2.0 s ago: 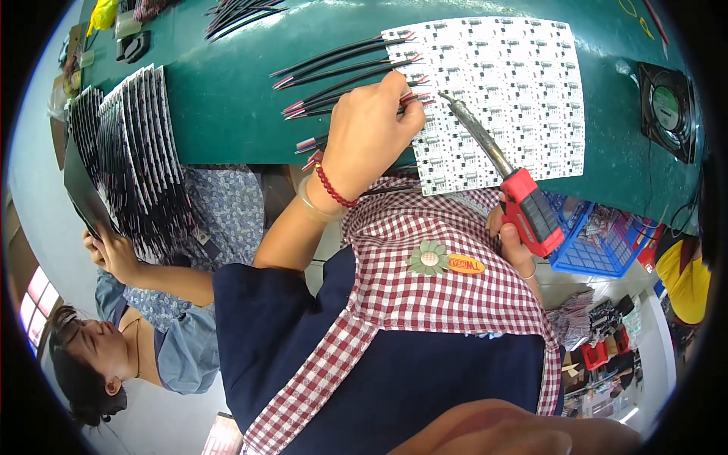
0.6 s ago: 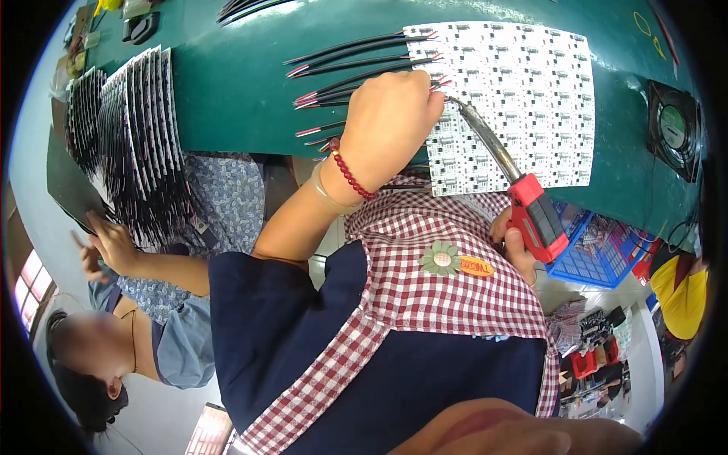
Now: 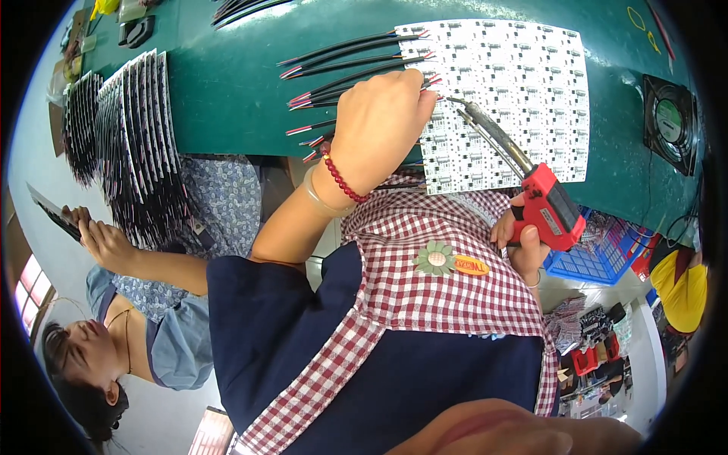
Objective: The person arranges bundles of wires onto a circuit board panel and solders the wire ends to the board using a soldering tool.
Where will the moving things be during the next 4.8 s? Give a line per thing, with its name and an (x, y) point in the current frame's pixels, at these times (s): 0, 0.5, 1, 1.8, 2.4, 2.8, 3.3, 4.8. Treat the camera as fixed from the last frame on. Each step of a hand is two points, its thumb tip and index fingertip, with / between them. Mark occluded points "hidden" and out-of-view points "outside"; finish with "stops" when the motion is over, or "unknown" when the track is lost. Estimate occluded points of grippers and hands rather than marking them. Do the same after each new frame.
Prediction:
red soldering gun: (544, 199) (588, 201) (687, 241) (668, 156) (655, 271) (576, 210) (535, 211) (537, 220)
black cable with colored leads: (364, 123) (365, 111) (351, 101) (346, 95) (353, 105) (359, 112) (365, 121) (363, 126)
left hand: (429, 97)/(406, 100) (426, 96)/(407, 98) (407, 98)/(382, 105) (393, 95)/(375, 99) (420, 90)/(394, 76) (403, 90)/(395, 86) (421, 108)/(409, 100) (427, 107)/(413, 101)
right hand: (530, 229)/(514, 195) (578, 232)/(553, 190) (680, 235)/(677, 220) (655, 167)/(672, 166) (650, 263)/(644, 251) (549, 223)/(555, 209) (511, 230)/(511, 195) (514, 243)/(510, 206)

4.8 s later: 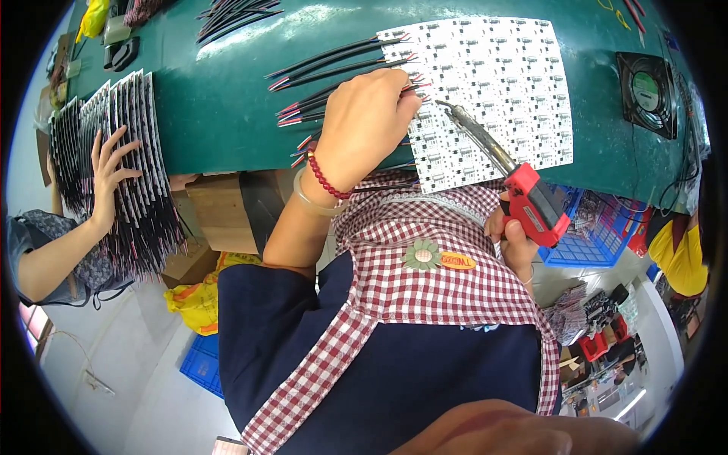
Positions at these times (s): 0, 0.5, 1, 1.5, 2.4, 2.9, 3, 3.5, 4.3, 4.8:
red soldering gun: (530, 199) (527, 205) (521, 207) (538, 214) (516, 215) (527, 212) (529, 212) (530, 215) (523, 218) (527, 221)
left hand: (413, 99)/(399, 94) (415, 101)/(398, 98) (417, 100)/(397, 96) (393, 89)/(386, 88) (418, 119)/(402, 123) (418, 121)/(402, 124) (418, 121)/(402, 124) (420, 120)/(405, 122) (424, 121)/(410, 121) (424, 121)/(412, 120)
right hand: (511, 224)/(501, 190) (505, 225)/(496, 198) (494, 228)/(488, 221) (514, 234)/(508, 191) (487, 229)/(487, 225) (500, 233)/(492, 206) (505, 234)/(496, 220) (505, 238)/(497, 233) (492, 240)/(490, 230) (499, 241)/(497, 231)

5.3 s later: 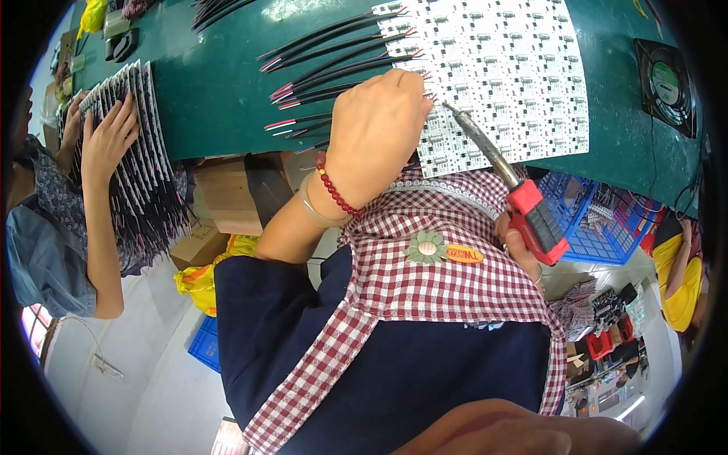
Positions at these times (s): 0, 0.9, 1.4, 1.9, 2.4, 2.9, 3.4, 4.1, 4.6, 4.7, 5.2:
red soldering gun: (532, 215) (547, 222) (543, 222) (532, 220) (536, 219) (549, 218) (547, 216) (546, 222) (541, 221) (548, 227) (540, 224)
black cable with colored leads: hidden hidden (374, 139) (366, 141) (363, 142) (362, 142) (358, 138) (359, 136) stops
left hand: (429, 102)/(413, 102) (415, 109)/(407, 100) (427, 126)/(415, 125) (426, 124)/(412, 125) (427, 123)/(410, 126) (428, 123)/(410, 125) (424, 119)/(412, 123) (426, 121)/(417, 124) stops
right hand: (498, 230)/(501, 221) (519, 237)/(512, 231) (513, 237)/(510, 228) (499, 232)/(502, 226) (502, 235)/(503, 228) (527, 244)/(512, 234) (522, 243)/(513, 223) (519, 246)/(510, 239) (511, 242)/(508, 235) (524, 248)/(514, 239) (508, 243)/(507, 241)

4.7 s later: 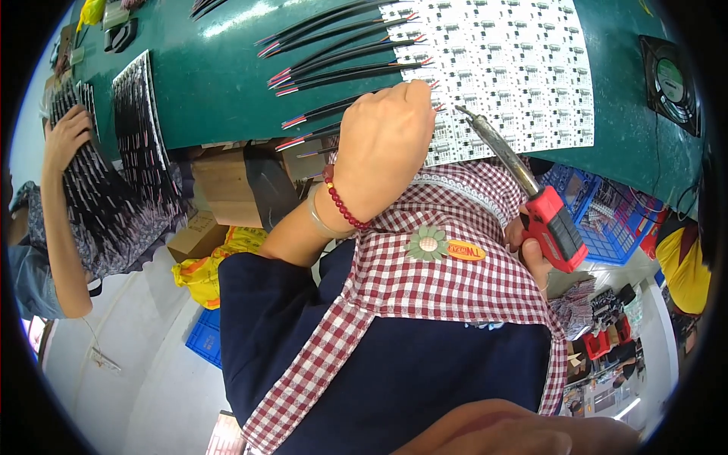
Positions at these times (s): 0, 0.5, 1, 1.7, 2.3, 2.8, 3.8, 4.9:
red soldering gun: (552, 222) (542, 219) (537, 222) (584, 221) (616, 174) (625, 200) (608, 211) (540, 201)
white circuit board panel: (499, 71) (499, 71) (499, 71) (499, 66) (495, 43) (502, 40) (503, 47) (503, 47)
black cable with colored leads: (356, 123) (354, 119) (353, 118) (352, 118) (350, 54) stops
black cable with colored leads: hidden hidden hidden hidden hidden hidden (422, 39) (365, 107)
left hand: (429, 111)/(418, 110) (429, 111)/(416, 111) (428, 109)/(415, 109) (423, 119)/(416, 112) (413, 132)/(426, 51) outside (448, 43)/(438, 28) (420, 92)/(414, 85)
right hand: (526, 243)/(516, 233) (509, 238)/(508, 236) (505, 238)/(508, 233) (557, 242)/(552, 190) (607, 188)/(595, 140) (616, 207)/(605, 161) (597, 236)/(586, 184) (510, 220)/(506, 205)

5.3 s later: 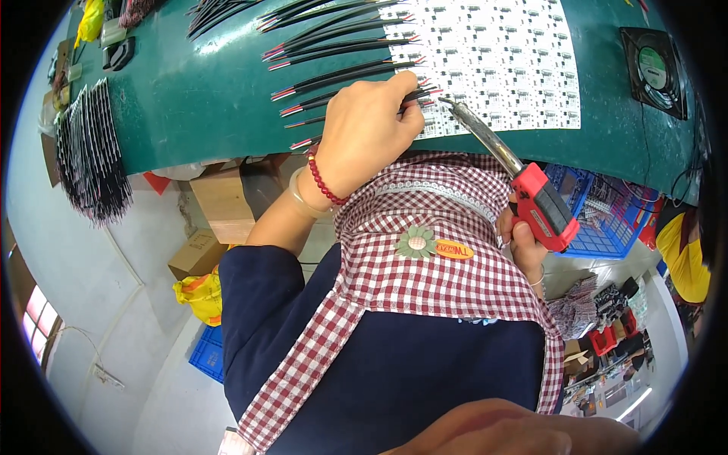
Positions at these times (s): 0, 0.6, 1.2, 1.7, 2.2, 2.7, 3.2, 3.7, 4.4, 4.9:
red soldering gun: (540, 201) (552, 203) (539, 207) (534, 210) (540, 211) (542, 215) (531, 217) (531, 217) (549, 226) (619, 273)
black cable with colored leads: (361, 122) (360, 122) (358, 118) (357, 115) (356, 115) (357, 115) (356, 113) (356, 112) (355, 111) (348, 84)
left hand: (411, 106)/(405, 100) (411, 106)/(406, 98) (421, 107)/(404, 101) (420, 106)/(402, 100) (420, 107)/(402, 98) (421, 106)/(403, 100) (423, 108)/(405, 98) (423, 108)/(408, 97) (422, 108)/(408, 96) (394, 105)/(391, 96)
right hand: (515, 223)/(505, 218) (530, 232)/(517, 187) (516, 236)/(506, 202) (500, 233)/(499, 220) (509, 236)/(503, 218) (511, 238)/(502, 222) (495, 238)/(495, 229) (495, 238)/(496, 230) (525, 249)/(510, 219) unknown

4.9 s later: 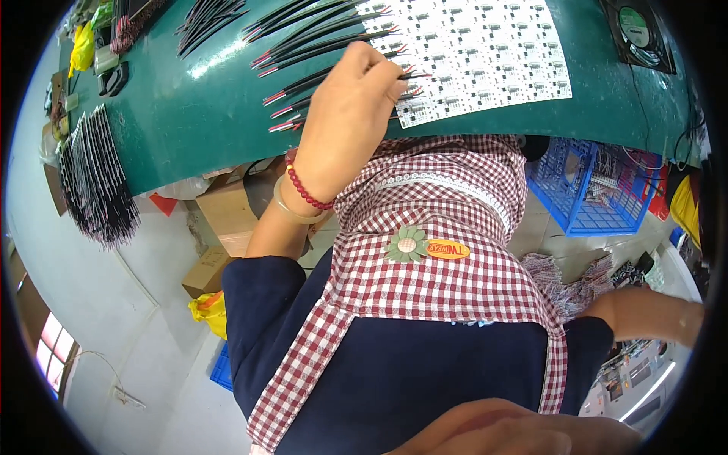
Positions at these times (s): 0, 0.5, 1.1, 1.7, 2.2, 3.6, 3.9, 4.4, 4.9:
red soldering gun: (628, 260) (669, 299) (542, 195) (550, 202) (550, 202) (536, 213) (538, 216) (540, 219) (530, 218)
black cable with colored leads: hidden (374, 123) (369, 124) (369, 122) hidden (363, 112) stops
left hand: (400, 87)/(397, 78) (430, 117)/(417, 111) (425, 105)/(411, 107) (425, 103)/(412, 103) unknown

